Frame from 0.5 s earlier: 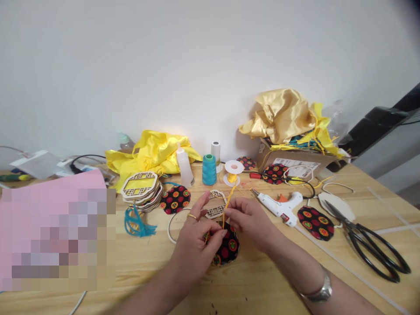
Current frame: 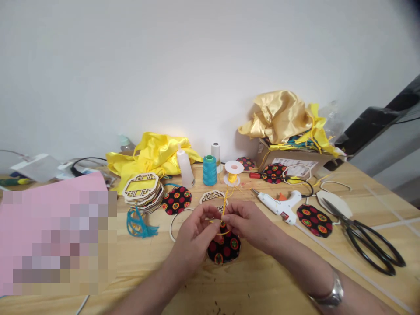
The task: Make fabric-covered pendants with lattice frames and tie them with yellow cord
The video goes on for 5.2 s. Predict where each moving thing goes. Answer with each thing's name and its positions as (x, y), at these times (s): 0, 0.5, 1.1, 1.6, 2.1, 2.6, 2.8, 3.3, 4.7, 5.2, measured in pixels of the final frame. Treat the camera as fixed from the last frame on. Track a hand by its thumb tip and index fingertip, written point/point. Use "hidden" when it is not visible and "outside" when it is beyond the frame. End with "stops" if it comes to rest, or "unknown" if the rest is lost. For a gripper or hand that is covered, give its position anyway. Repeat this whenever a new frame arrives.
left hand: (222, 221)/(221, 214) (221, 222)/(223, 212) (206, 220)/(201, 193) (225, 221)/(228, 225) (226, 222)/(225, 229) (226, 223)/(225, 229) (225, 222)/(225, 229) (218, 212)/(218, 219) (229, 221)/(229, 223) (229, 221)/(231, 227)

